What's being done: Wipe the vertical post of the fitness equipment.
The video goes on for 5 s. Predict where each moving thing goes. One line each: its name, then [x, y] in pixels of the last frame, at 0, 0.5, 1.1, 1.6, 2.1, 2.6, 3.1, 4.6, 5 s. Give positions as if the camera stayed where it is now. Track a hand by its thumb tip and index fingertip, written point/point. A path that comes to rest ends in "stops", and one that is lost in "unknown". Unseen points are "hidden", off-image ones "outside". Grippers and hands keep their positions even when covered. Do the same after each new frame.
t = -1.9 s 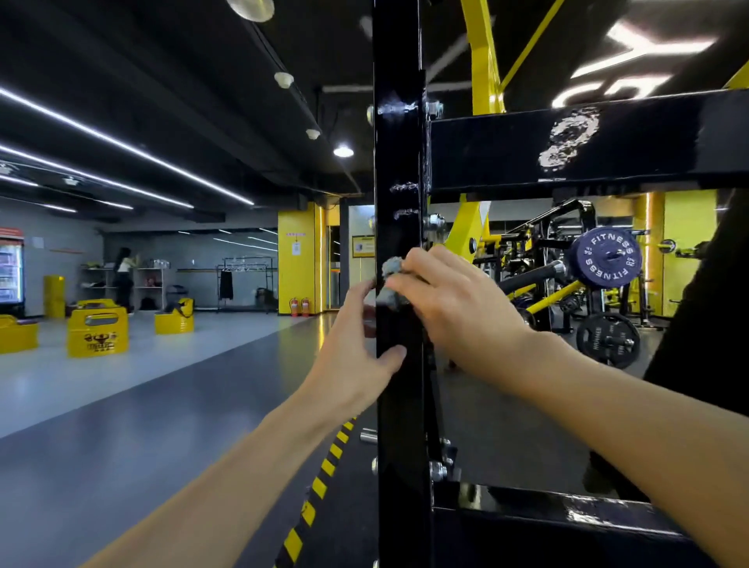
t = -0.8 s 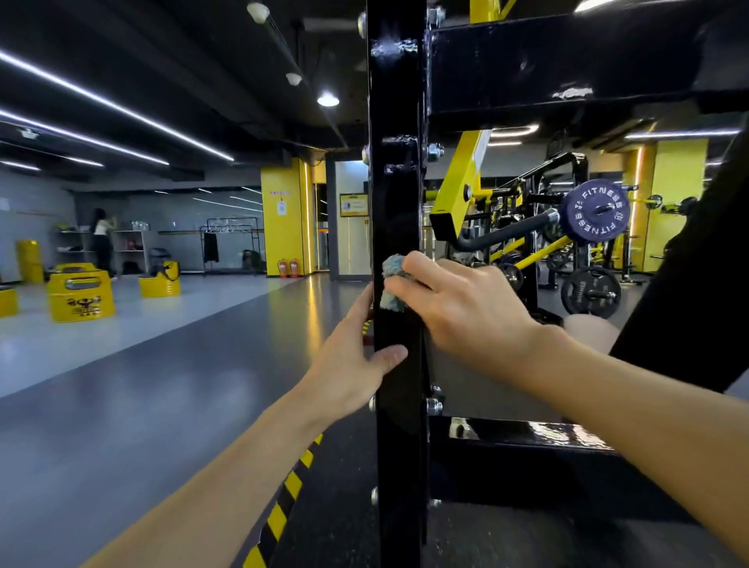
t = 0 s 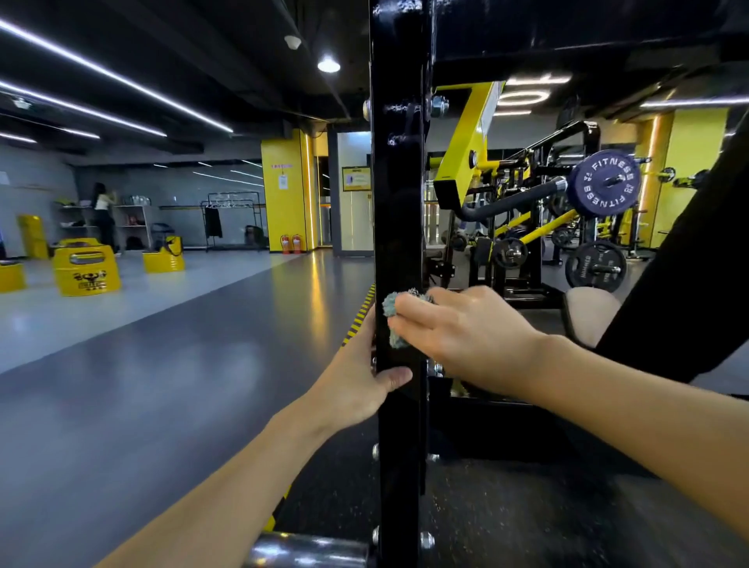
blue-green cleaning cloth: [400, 316] [385, 331] [395, 352] [392, 397] [401, 428] [409, 411] [406, 456] [403, 565] outside
left hand: [408, 369]/[395, 302] [402, 379]/[396, 339] [401, 399]/[392, 347] [395, 442]/[372, 363] [381, 438]/[400, 442] [386, 441]/[394, 413] [376, 481]/[392, 454] outside/[394, 555] outside
right hand: [430, 318]/[407, 314] [413, 355]/[401, 349] [429, 367]/[412, 362] [423, 401]/[406, 396] [408, 440]/[405, 411] [441, 419]/[437, 351] [444, 439]/[440, 354] outside/[418, 517] outside/[442, 536]

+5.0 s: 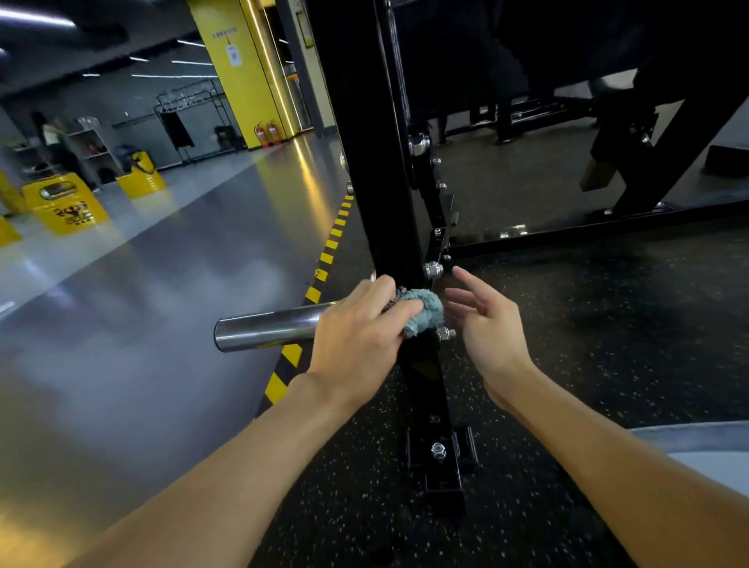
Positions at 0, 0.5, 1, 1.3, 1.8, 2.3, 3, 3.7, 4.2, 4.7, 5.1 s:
blue-green cleaning cloth: [421, 312] [414, 349] [441, 391] [440, 418] [437, 434] [477, 383] [450, 387] [451, 363] [467, 353] [440, 315] [450, 292]
left hand: [391, 317]/[409, 302] [390, 369]/[404, 341] [419, 414]/[434, 387] [416, 441]/[430, 416] [431, 435]/[439, 417] [453, 435]/[457, 405] [402, 432]/[419, 361] [404, 426]/[423, 354] [414, 379]/[420, 323] [391, 382]/[413, 302] [400, 350]/[422, 289]
right hand: [470, 326]/[454, 270] [463, 364]/[431, 312] [460, 373]/[439, 342] [469, 400]/[450, 381] [456, 434]/[445, 431] [478, 378]/[478, 371] [450, 395]/[447, 374] [447, 367]/[442, 346] [464, 356]/[463, 334] [443, 314]/[435, 290] [455, 292]/[443, 265]

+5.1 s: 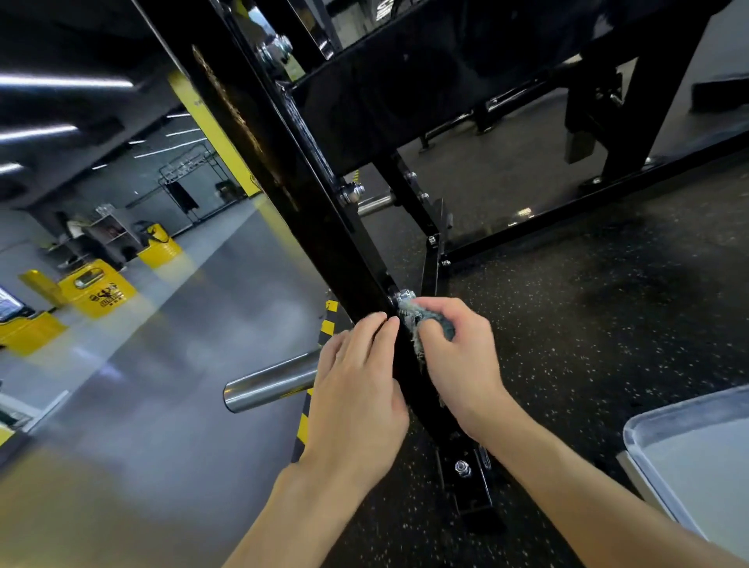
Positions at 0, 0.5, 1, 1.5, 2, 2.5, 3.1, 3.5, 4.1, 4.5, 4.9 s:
blue-green cleaning cloth: [421, 320] [381, 267] [365, 235] outside outside outside outside outside outside hidden hidden
left hand: [383, 387]/[393, 323] [363, 334]/[359, 251] [343, 313]/[362, 238] [202, 32]/outside outside outside outside outside outside unknown
right hand: [426, 319]/[409, 295] [388, 273]/[374, 246] [373, 231]/[361, 208] outside outside/[231, 2] outside outside outside outside unknown

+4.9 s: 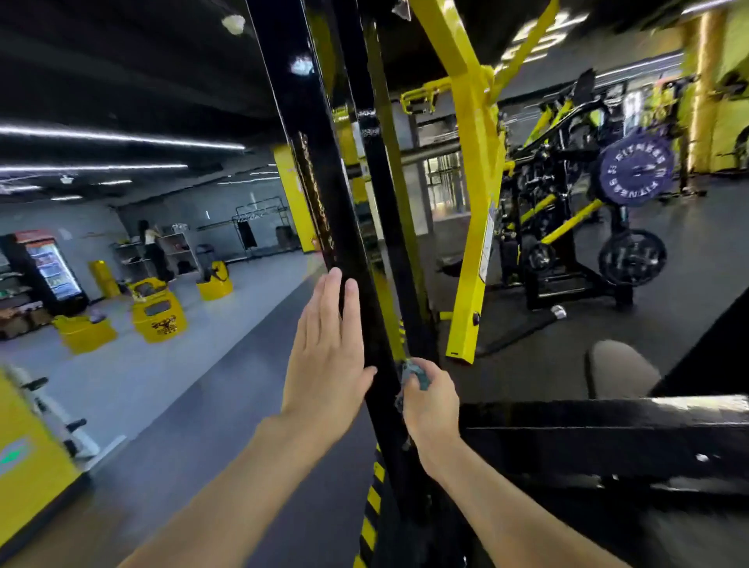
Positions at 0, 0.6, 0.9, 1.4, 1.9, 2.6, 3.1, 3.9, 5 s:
blue-green cleaning cloth: [413, 376] [409, 368] [409, 363] [388, 293] [380, 270] [368, 199] [366, 172] [351, 90] outside
left hand: [368, 378]/[343, 283] [369, 347]/[341, 249] [358, 335]/[337, 253] [365, 289]/[328, 176] [344, 272]/[319, 168] [337, 252]/[308, 143] [339, 232]/[307, 98] [321, 163]/[299, 25] [290, 51]/outside
right hand: [411, 368]/[407, 352] [410, 374]/[405, 345] [408, 367]/[401, 345] [385, 295]/[383, 271] [380, 286]/[372, 262] [371, 225]/[359, 196] [368, 197]/[356, 166] [349, 87]/[342, 54] outside

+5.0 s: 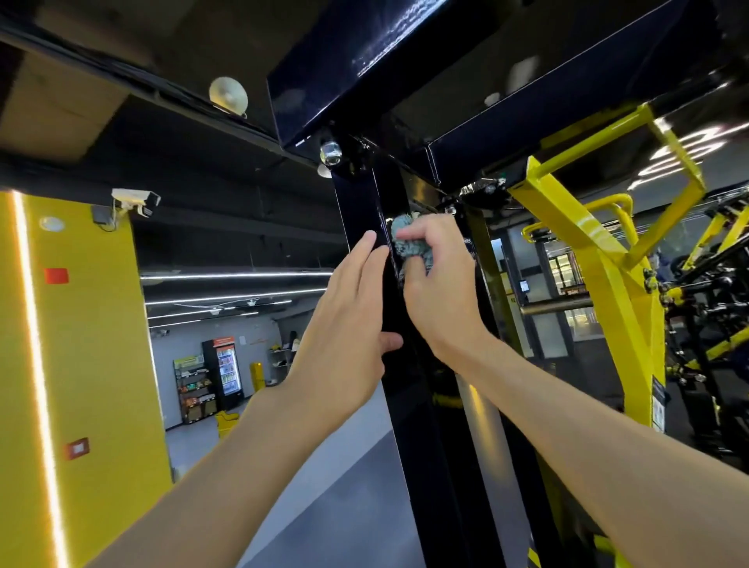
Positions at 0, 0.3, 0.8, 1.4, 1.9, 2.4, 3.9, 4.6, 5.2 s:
blue-green cleaning cloth: [408, 241] [418, 245] [417, 217] [398, 181] [370, 188] outside hidden hidden hidden
left hand: [397, 335]/[384, 241] [400, 308]/[382, 214] [394, 287]/[368, 184] [399, 283]/[368, 179] [399, 286]/[369, 203] outside unknown
right hand: [419, 261]/[401, 235] [424, 257]/[409, 233] [422, 227]/[410, 193] [402, 189]/[393, 157] [375, 191]/[340, 167] outside unknown

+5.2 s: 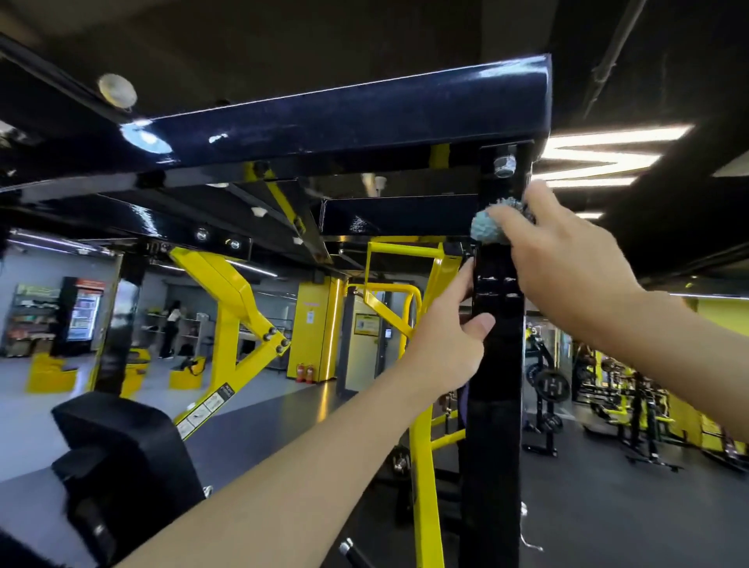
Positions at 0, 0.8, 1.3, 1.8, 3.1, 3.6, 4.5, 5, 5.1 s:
blue-green cleaning cloth: [494, 224] [491, 257] [496, 279] [502, 315] [496, 385] [491, 403] [467, 454] [474, 490] [484, 490]
left hand: [480, 318]/[467, 256] [485, 320]/[479, 282] [489, 347]/[477, 288] [492, 359]/[475, 294] [484, 440]/[472, 358] [476, 465]/[469, 383] [469, 496]/[476, 424] [468, 526]/[466, 442] [467, 530]/[465, 444]
right hand: [522, 262]/[503, 217] [521, 288]/[503, 253] [525, 309]/[494, 272] [532, 347]/[503, 311] [523, 422]/[505, 380] [507, 443]/[496, 397] [502, 468]/[482, 432] [503, 511]/[482, 479] [514, 523]/[487, 478]

